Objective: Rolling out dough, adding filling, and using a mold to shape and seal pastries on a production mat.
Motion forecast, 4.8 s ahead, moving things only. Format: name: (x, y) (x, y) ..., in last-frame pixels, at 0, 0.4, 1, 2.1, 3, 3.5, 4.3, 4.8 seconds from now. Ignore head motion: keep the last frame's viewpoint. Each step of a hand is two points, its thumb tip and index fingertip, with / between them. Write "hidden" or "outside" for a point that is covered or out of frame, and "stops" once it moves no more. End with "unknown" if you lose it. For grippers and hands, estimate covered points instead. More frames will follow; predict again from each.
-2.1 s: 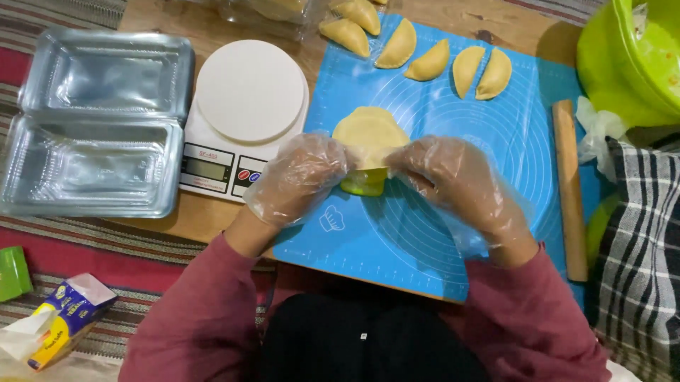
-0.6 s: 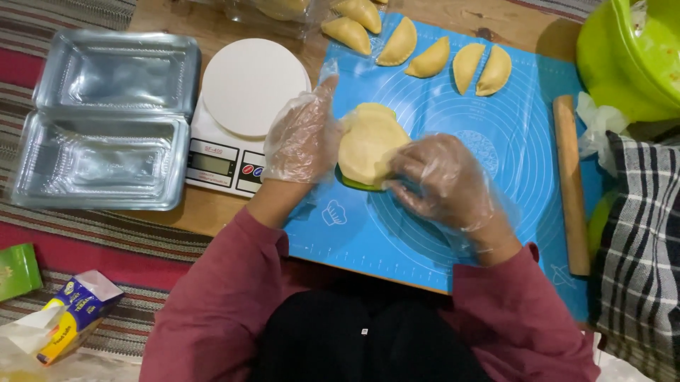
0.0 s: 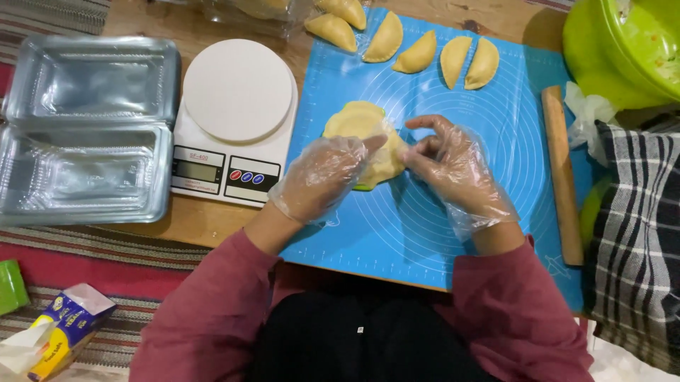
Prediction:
round dough sheet: (368, 140) (368, 139) (367, 140) (364, 140) (368, 146) (400, 154) (479, 113) (470, 120)
lime green pastry mold: (361, 154) (361, 154) (361, 154) (361, 154) (361, 154) (399, 157) (483, 113) (472, 119)
metal spoon: hidden hidden hidden (630, 22) (630, 22) (630, 22) (640, 30) (661, 0)
left hand: (356, 160)/(362, 155) (356, 150)/(365, 148) (375, 145)/(390, 121) (343, 125)/(342, 98) (358, 145)/(324, 135) (398, 144)/(362, 95) (463, 93)/(463, 85) (454, 101)/(453, 91)
right hand: (401, 157)/(405, 127) (400, 152)/(405, 129) (399, 151)/(407, 125) (367, 183)/(373, 163) (619, 280)/(631, 218) outside (631, 34)/(660, 48) (653, 40)/(665, 50)

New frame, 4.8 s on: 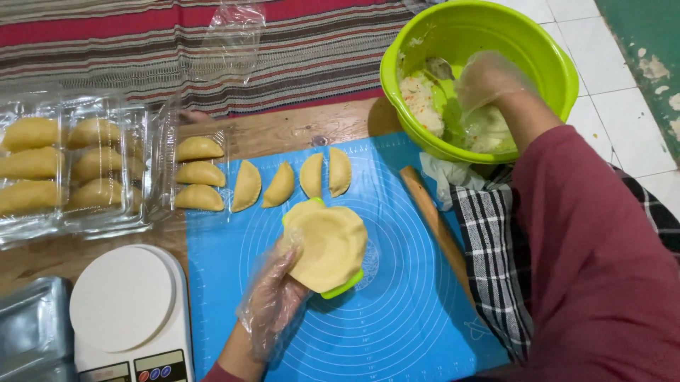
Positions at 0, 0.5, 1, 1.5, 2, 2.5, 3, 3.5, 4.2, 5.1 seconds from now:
round dough sheet: (327, 247) (329, 245) (322, 240) (339, 223) (367, 177) (368, 182) (367, 181) (372, 179) (371, 182) (378, 181)
lime green pastry mold: (324, 250) (328, 248) (323, 243) (340, 225) (368, 180) (368, 184) (367, 185) (372, 183) (372, 184) (379, 184)
metal spoon: (448, 77) (447, 117) (452, 127) (443, 141) (446, 136) (451, 137) (454, 136) (459, 143) (443, 130) (460, 164)
scoop of white filling: hidden hidden hidden hidden hidden hidden hidden hidden (411, 123) (423, 140)
left hand: (297, 247)/(308, 220) (297, 247)/(311, 216) (289, 249)/(304, 213) (303, 236)/(320, 198) (344, 188)/(344, 160) (345, 190)/(346, 165) (344, 188)/(345, 164) (351, 189)/(348, 164) (350, 188)/(349, 165) (346, 185)/(359, 164)
right hand: (465, 101)/(478, 105) (482, 108)/(456, 113) (484, 118)/(465, 124) (465, 133)/(455, 139) (466, 126)/(462, 139) (466, 125)/(463, 129) (482, 118)/(484, 133) (485, 132)/(477, 130) (464, 121)/(467, 126) (509, 160)/(510, 159)

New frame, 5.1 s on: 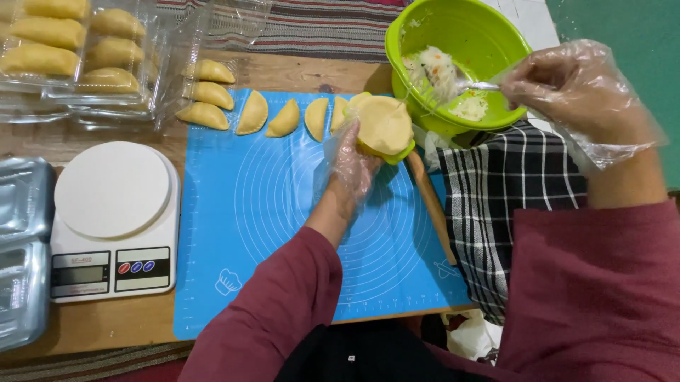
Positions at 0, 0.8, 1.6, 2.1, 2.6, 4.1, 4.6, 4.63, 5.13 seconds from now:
round dough sheet: (382, 124) (387, 130) (391, 133) (391, 132) (395, 135) stops
lime green pastry mold: (381, 131) (386, 136) (389, 138) (390, 137) (394, 140) stops
metal spoon: (467, 85) (419, 113) (427, 118) (428, 137) (421, 127) (428, 136) (422, 142) (422, 143) (432, 131)
scoop of white filling: (436, 72) (385, 137) (384, 138) (386, 137) (387, 138) (392, 146) stops
left hand: (356, 120)/(366, 110) (353, 114)/(369, 112) (361, 116)/(370, 117) (357, 115)/(366, 115) (363, 116)/(374, 115) (366, 117)/(379, 117) stops
right hand: (504, 92)/(504, 93) (458, 108)/(456, 104) (469, 115)/(470, 112) (475, 131)/(474, 123) (466, 121)/(467, 119) (475, 133)/(472, 129) (465, 138)/(469, 139) (463, 139)/(469, 139) (484, 128)/(480, 127)

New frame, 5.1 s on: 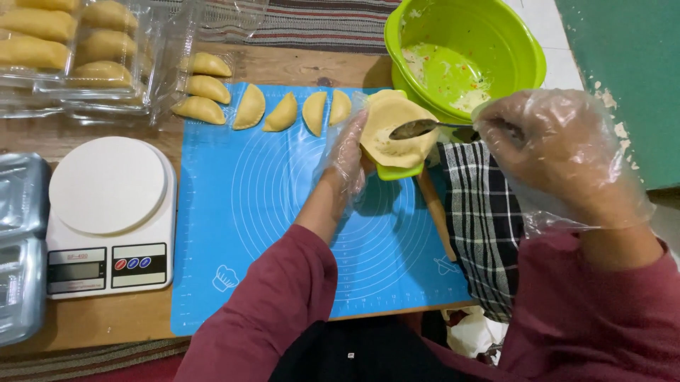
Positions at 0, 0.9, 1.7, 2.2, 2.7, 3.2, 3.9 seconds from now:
round dough sheet: (398, 131) (316, 170) (330, 207) (331, 198) (323, 159) (329, 179) (344, 232)
lime green pastry mold: (396, 137) (315, 176) (324, 213) (327, 199) (323, 158) (332, 172) (351, 229)
metal spoon: (433, 125) (454, 103) (436, 79) stops
scoop of white filling: (391, 139) (314, 179) (319, 213) (319, 195) (313, 152) hidden hidden
left hand: (365, 110)/(381, 111) (280, 144)/(310, 144) (310, 156)/(334, 169) (273, 141)/(309, 167) (271, 142)/(306, 127) (323, 154)/(325, 140) (351, 241)/(346, 201)
right hand: (487, 122)/(483, 120) (469, 104)/(480, 119) (375, 166)/(359, 149) (374, 178)/(373, 163) (362, 170)/(381, 133) (363, 175)/(349, 162) (380, 215)/(380, 185)

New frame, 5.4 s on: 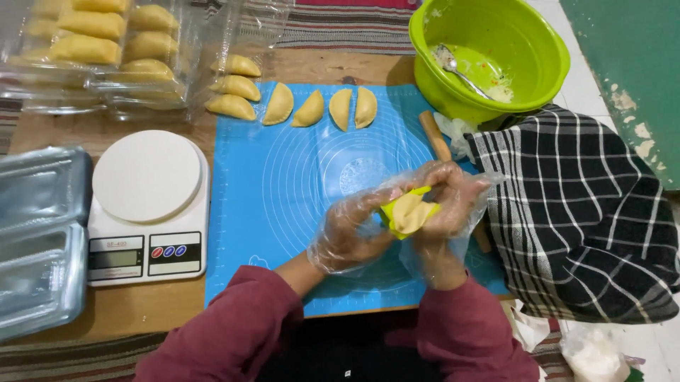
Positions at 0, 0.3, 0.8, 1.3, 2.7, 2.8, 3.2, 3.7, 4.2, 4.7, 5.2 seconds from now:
round dough sheet: (410, 213) (418, 216) (398, 207) (389, 196) (384, 191) (383, 188) (382, 192) (383, 191) (382, 191) (358, 158) (356, 170)
lime green pastry mold: (406, 211) (409, 211) (393, 204) (385, 193) (381, 190) (380, 187) (379, 189) (379, 189) (379, 189) (360, 160) (358, 170)
left hand: (405, 228)/(394, 189) (407, 235)/(390, 180) (404, 220)/(390, 182) (393, 200)/(381, 180) (391, 195)/(379, 177) (391, 196)/(380, 177) (389, 197)/(379, 176) (389, 200)/(379, 177) (390, 200)/(381, 176) (370, 172)/(358, 151) (376, 179)/(362, 165)
right hand: (487, 186)/(426, 186) (490, 183)/(427, 188) (462, 163)/(410, 181) (446, 145)/(397, 166) (432, 144)/(393, 166) (431, 143)/(393, 166) (424, 144)/(394, 167) (432, 144)/(400, 166) (428, 145)/(394, 166) (399, 145)/(388, 128) (344, 194)/(344, 157)

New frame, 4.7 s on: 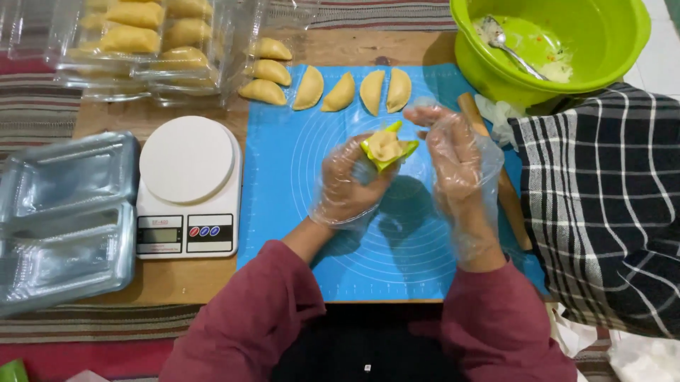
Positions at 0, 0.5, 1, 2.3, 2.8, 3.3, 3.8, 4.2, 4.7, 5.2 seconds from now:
round dough sheet: (385, 146) (381, 160) (386, 166) hidden hidden hidden hidden hidden hidden hidden
lime green pastry mold: (387, 149) (382, 160) (385, 171) (357, 152) (354, 147) (353, 142) (347, 139) (353, 145) (343, 142) (351, 151)
scrap of excess dough: hidden hidden hidden (401, 161) (383, 176) (382, 174) (374, 177) (382, 182) (374, 180) (381, 168)
left hand: (397, 161)/(384, 139) (402, 169)/(388, 154) (399, 185)/(388, 170) (368, 139)/(357, 134) (341, 114)/(338, 124) (334, 116)/(351, 126) (328, 108)/(353, 123) (330, 115)/(354, 129) (323, 119)/(329, 132) (336, 114)/(345, 131)
right hand: (429, 133)/(418, 114) (367, 185)/(368, 146) (373, 185)/(379, 155) (396, 168)/(404, 144) (373, 182)/(391, 176) (371, 174)/(380, 169) (349, 183)/(362, 156) (358, 174)/(368, 171) (361, 167)/(368, 159) (375, 157)/(376, 147)

